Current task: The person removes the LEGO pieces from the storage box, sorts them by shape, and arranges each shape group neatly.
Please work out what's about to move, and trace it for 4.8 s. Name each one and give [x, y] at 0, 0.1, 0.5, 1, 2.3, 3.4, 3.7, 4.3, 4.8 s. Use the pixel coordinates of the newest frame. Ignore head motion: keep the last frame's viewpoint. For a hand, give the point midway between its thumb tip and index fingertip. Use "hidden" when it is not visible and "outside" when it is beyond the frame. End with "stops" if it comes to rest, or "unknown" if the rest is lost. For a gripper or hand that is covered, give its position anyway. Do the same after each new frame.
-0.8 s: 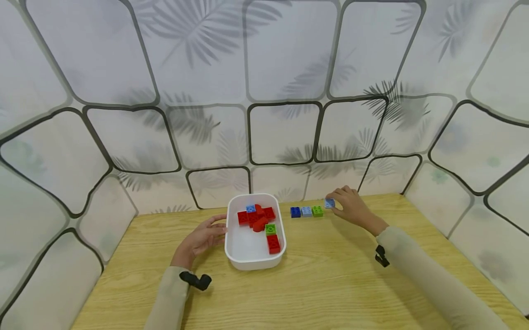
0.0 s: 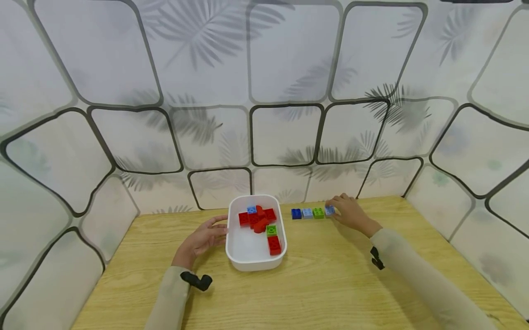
right hand: [328, 211] [328, 212] [327, 212] [327, 211] [327, 211] [311, 199] [293, 204] [272, 220] [269, 228]

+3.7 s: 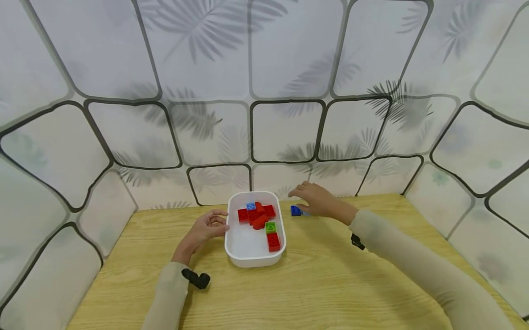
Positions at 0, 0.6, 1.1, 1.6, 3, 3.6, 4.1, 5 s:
green square LEGO brick: [270, 226] [270, 226] [270, 226] [270, 227] [269, 225] [268, 225] [270, 219] [305, 201]
right hand: [293, 202] [271, 217] [268, 225] [265, 227] [263, 227] [262, 230] [266, 222] [302, 203]

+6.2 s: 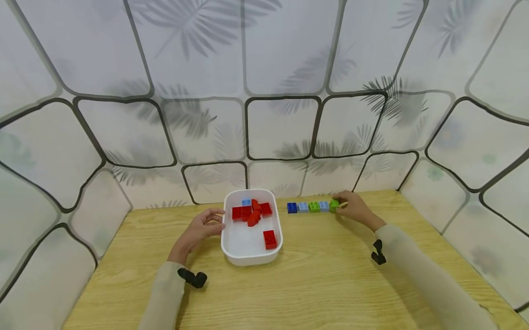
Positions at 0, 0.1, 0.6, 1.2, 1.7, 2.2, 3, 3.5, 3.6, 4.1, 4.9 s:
right hand: [333, 203] [334, 204] [338, 204] [336, 206] [336, 207] [336, 206] [335, 204] [311, 190] [301, 189] [264, 190] [246, 198]

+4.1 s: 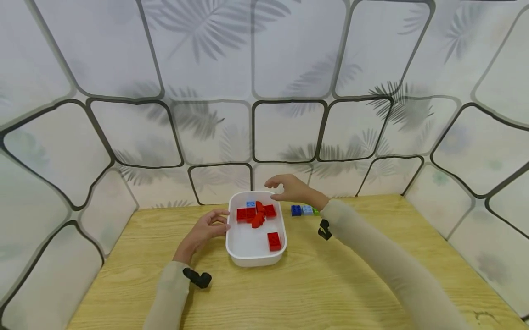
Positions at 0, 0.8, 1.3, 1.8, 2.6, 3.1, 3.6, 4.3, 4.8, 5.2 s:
light blue square LEGO brick: [250, 204] [250, 204] [250, 204] [248, 204] [249, 205] [250, 206] [251, 207] [255, 202] [289, 192] [331, 197]
right hand: [269, 192] [250, 200] [249, 203] [248, 204] [247, 205] [247, 207] [249, 207] [251, 204] [286, 194] [327, 197]

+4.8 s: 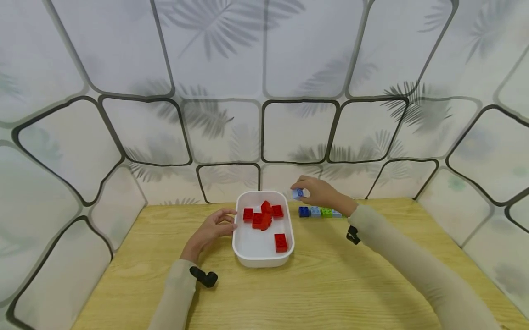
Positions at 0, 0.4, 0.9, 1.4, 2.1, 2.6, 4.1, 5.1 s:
light blue square LEGO brick: [298, 193] [340, 199] [357, 205] [358, 210] stops
right hand: [294, 195] [336, 199] [353, 205] [356, 207] [361, 209] [361, 211] [359, 209] [309, 189]

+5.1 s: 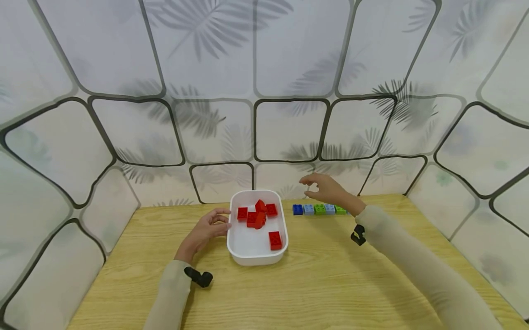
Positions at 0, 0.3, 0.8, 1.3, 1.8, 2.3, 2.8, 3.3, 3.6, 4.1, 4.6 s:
right hand: [302, 187] [284, 195] [268, 209] [260, 218] [258, 221] [258, 220] [257, 223] [257, 223] [257, 223] [257, 222] [259, 217]

